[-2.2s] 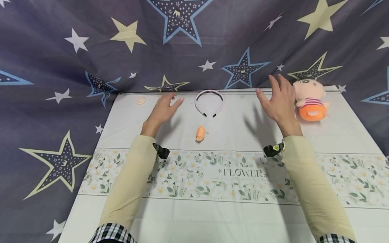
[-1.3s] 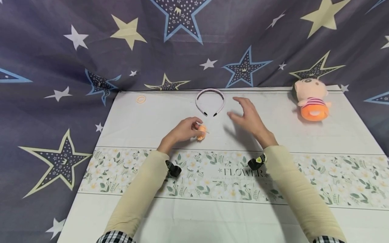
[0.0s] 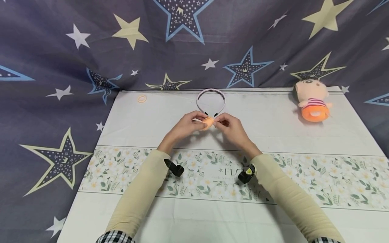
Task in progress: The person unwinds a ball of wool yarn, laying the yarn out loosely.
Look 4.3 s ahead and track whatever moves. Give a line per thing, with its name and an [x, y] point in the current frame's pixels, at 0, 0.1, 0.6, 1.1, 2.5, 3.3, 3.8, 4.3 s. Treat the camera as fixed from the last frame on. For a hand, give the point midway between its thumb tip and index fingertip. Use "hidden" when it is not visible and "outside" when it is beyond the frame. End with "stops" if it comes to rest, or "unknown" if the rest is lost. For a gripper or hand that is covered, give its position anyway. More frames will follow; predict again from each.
peach-orange yarn ball: [208, 123] [208, 122] [200, 121] [191, 120] [182, 117] [187, 118] [189, 117] [192, 116]
left hand: [203, 121] [202, 121] [194, 119] [185, 118] [177, 115] [182, 115] [183, 115] [187, 114]
right hand: [210, 123] [211, 122] [222, 116] [245, 112] [308, 130] [294, 137] [287, 133] [252, 118]

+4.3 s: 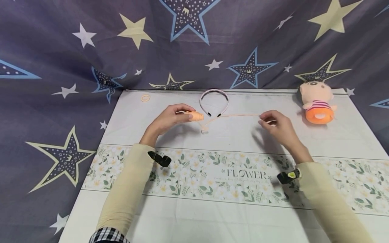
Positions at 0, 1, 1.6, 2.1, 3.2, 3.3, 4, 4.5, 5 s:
peach-orange yarn ball: [196, 116] [202, 117] [202, 117] [198, 116] [191, 116] [190, 116] [190, 115] [188, 117] [186, 116]
left hand: [190, 114] [195, 115] [195, 115] [192, 115] [186, 114] [185, 114] [183, 114] stops
right hand: [256, 120] [201, 126] [203, 124] [230, 109] [301, 114] [309, 115] [334, 124] [340, 123] [343, 123]

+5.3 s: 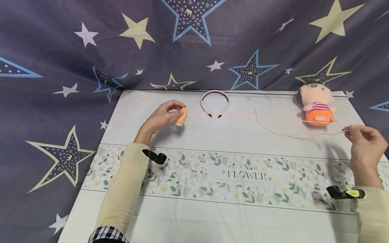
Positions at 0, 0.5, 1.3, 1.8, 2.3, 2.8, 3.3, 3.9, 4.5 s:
peach-orange yarn ball: [182, 117] [179, 114] [183, 109] [188, 110] [193, 111] [196, 112] [198, 113] [196, 113] [194, 113]
left hand: [181, 110] [178, 108] [180, 108] [185, 109] [189, 110] [192, 111] [194, 111] [192, 110] [190, 111]
right hand: [346, 125] [350, 131] [317, 136] [289, 125] [243, 119] [212, 117] [202, 117] [216, 114] [248, 111]

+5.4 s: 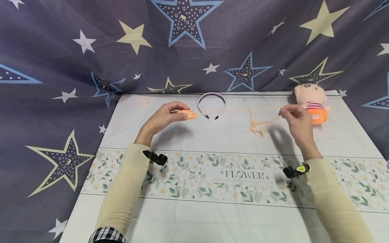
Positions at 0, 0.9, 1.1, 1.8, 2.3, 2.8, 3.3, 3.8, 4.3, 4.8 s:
right hand: [277, 110] [314, 116] [320, 118] [308, 128] [294, 125] [255, 116] [216, 120] [199, 120] [210, 114] [230, 113]

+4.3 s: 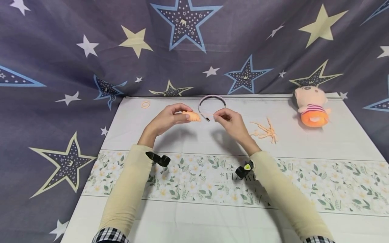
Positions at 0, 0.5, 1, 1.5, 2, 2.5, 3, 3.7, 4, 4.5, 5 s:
right hand: [210, 116] [230, 115] [249, 112] [269, 114] [288, 115] [294, 117] [284, 124] [263, 122] [240, 119] [210, 120] [199, 122]

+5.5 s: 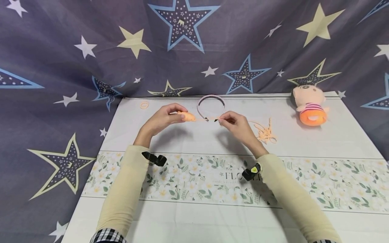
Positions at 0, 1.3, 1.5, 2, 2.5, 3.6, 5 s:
right hand: [215, 120] [269, 112] [274, 113] [293, 115] [307, 119] [275, 125] [203, 126]

